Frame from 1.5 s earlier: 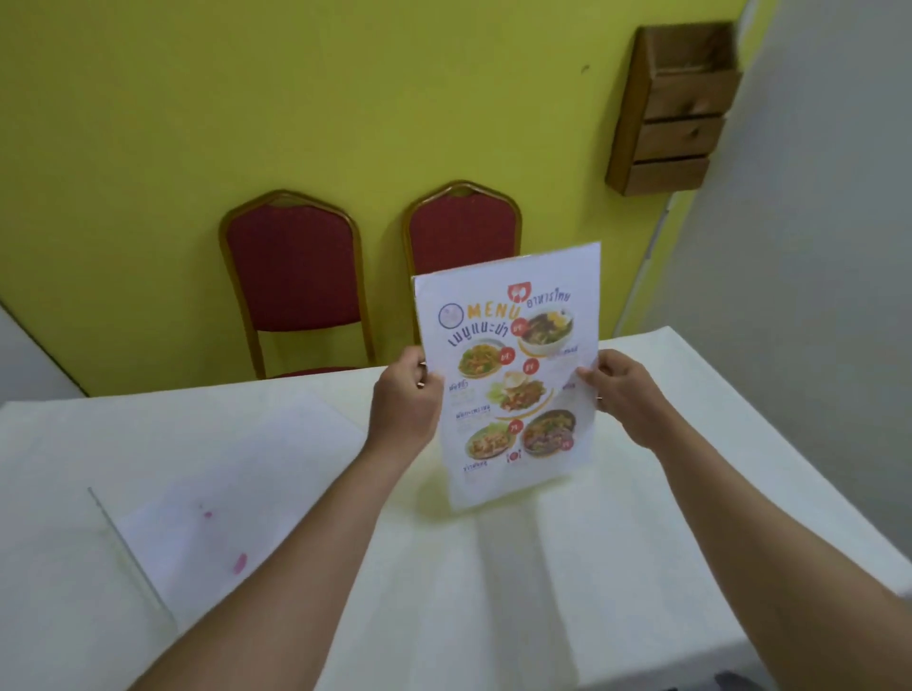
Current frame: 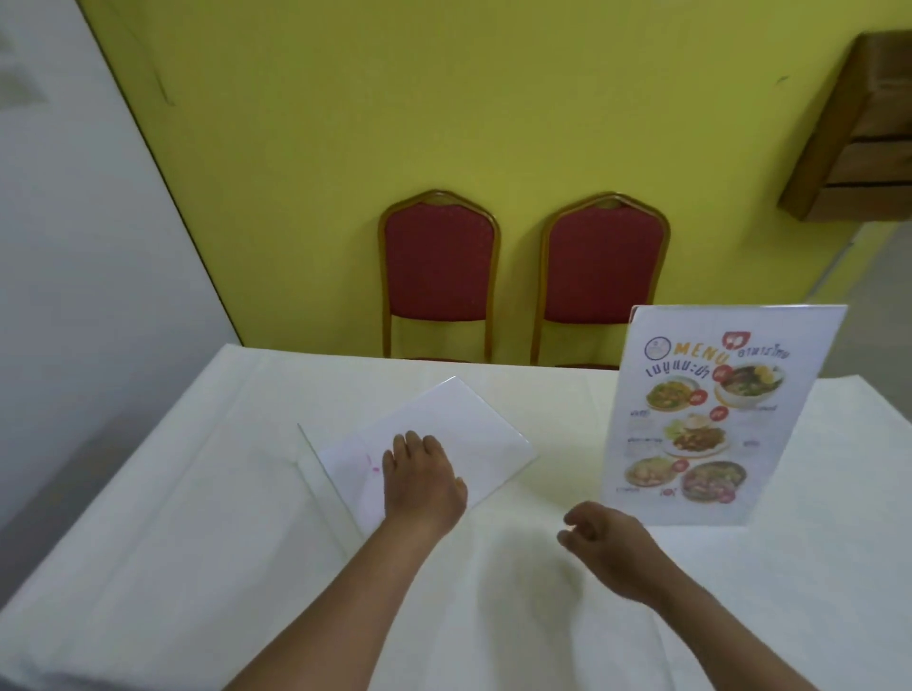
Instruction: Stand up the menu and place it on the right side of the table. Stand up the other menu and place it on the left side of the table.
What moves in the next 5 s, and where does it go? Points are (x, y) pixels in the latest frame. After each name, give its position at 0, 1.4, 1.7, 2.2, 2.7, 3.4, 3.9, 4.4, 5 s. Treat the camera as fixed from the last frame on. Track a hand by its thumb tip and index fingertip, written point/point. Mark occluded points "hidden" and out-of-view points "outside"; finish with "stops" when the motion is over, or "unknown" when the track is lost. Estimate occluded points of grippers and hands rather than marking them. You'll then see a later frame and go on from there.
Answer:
Chinese food menu stand: (420, 456) (403, 444) (367, 439) (299, 415) (407, 393) (448, 413) (450, 417) stops
left hand: (456, 474)/(422, 434) (414, 505)/(380, 465) (383, 594)/(345, 532) (281, 470)/(293, 456) (363, 446)/(364, 432) (399, 447)/(382, 438) (398, 453)/(383, 443) (328, 537)/(319, 537) (272, 585)/(276, 594)
right hand: (555, 533)/(559, 526) (492, 387)/(499, 401) (437, 367)/(440, 383) (410, 358)/(427, 347) (498, 432)/(490, 418) (529, 457)/(522, 442) (526, 468)/(529, 455) (531, 541)/(551, 526) (489, 635)/(503, 626)

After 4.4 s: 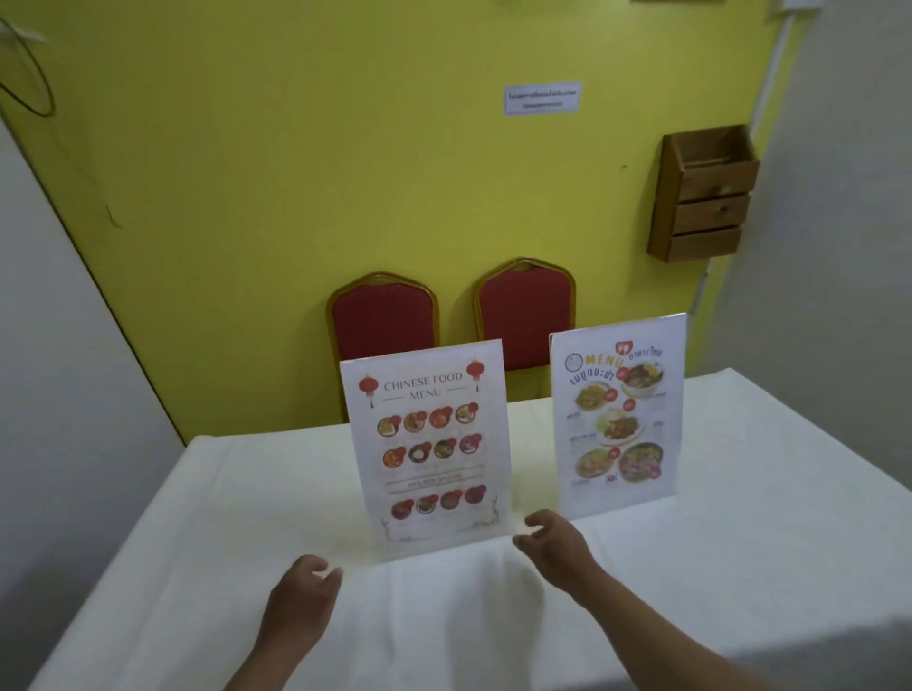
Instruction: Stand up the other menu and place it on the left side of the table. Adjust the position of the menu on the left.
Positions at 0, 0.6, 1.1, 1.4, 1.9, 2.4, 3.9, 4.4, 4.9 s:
Chinese food menu stand: (430, 447) (430, 447) (430, 447) (430, 447) (447, 444) (371, 410) (268, 401) stops
left hand: (338, 579)/(330, 581) (300, 624)/(303, 633) (336, 551)/(333, 561) (363, 519)/(338, 495) (375, 510)/(378, 502) (284, 460)/(292, 473) (182, 435)/(193, 440) (165, 451)/(173, 461) (257, 481)/(265, 495)
right hand: (515, 538)/(528, 525) (497, 609)/(507, 603) (500, 532)/(513, 518) (495, 493)/(522, 464) (487, 497)/(500, 479) (420, 434)/(418, 433) (294, 408)/(291, 411) (298, 413)/(319, 402) (388, 464)/(396, 460)

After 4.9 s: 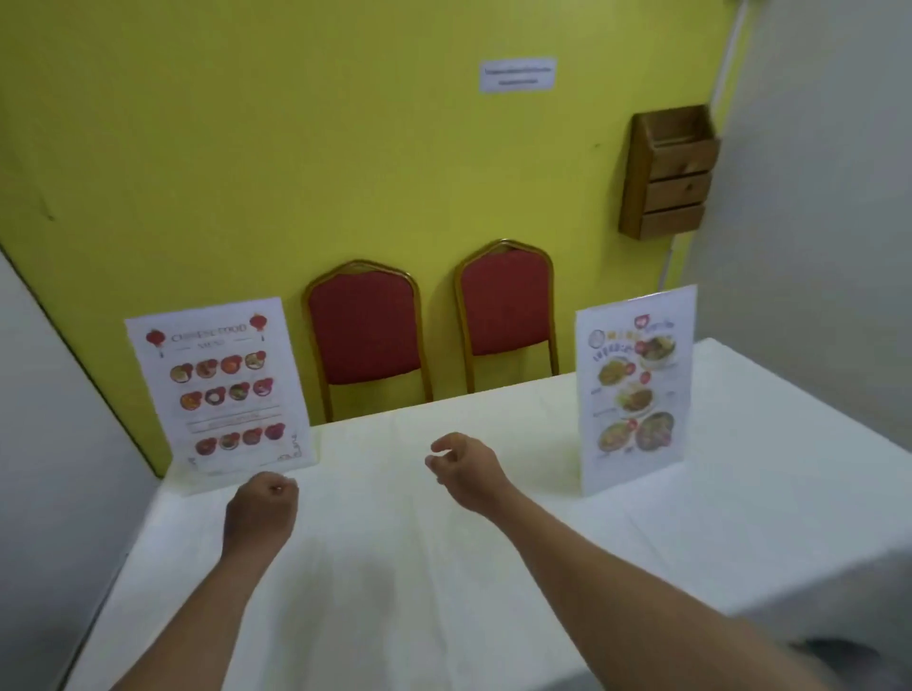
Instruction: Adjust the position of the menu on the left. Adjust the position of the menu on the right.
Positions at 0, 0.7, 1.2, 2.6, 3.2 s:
Thai food menu stand: (636, 390) (636, 390) (620, 395) (702, 308) (699, 315)
left hand: (280, 487)/(290, 502) (576, 461)/(567, 460) (590, 452)/(585, 450) (677, 345)/(672, 336) (673, 351)/(665, 342)
right hand: (423, 456)/(427, 451) (717, 455)/(712, 458) (682, 410)/(666, 402) (739, 324)/(740, 318) (740, 328)/(736, 323)

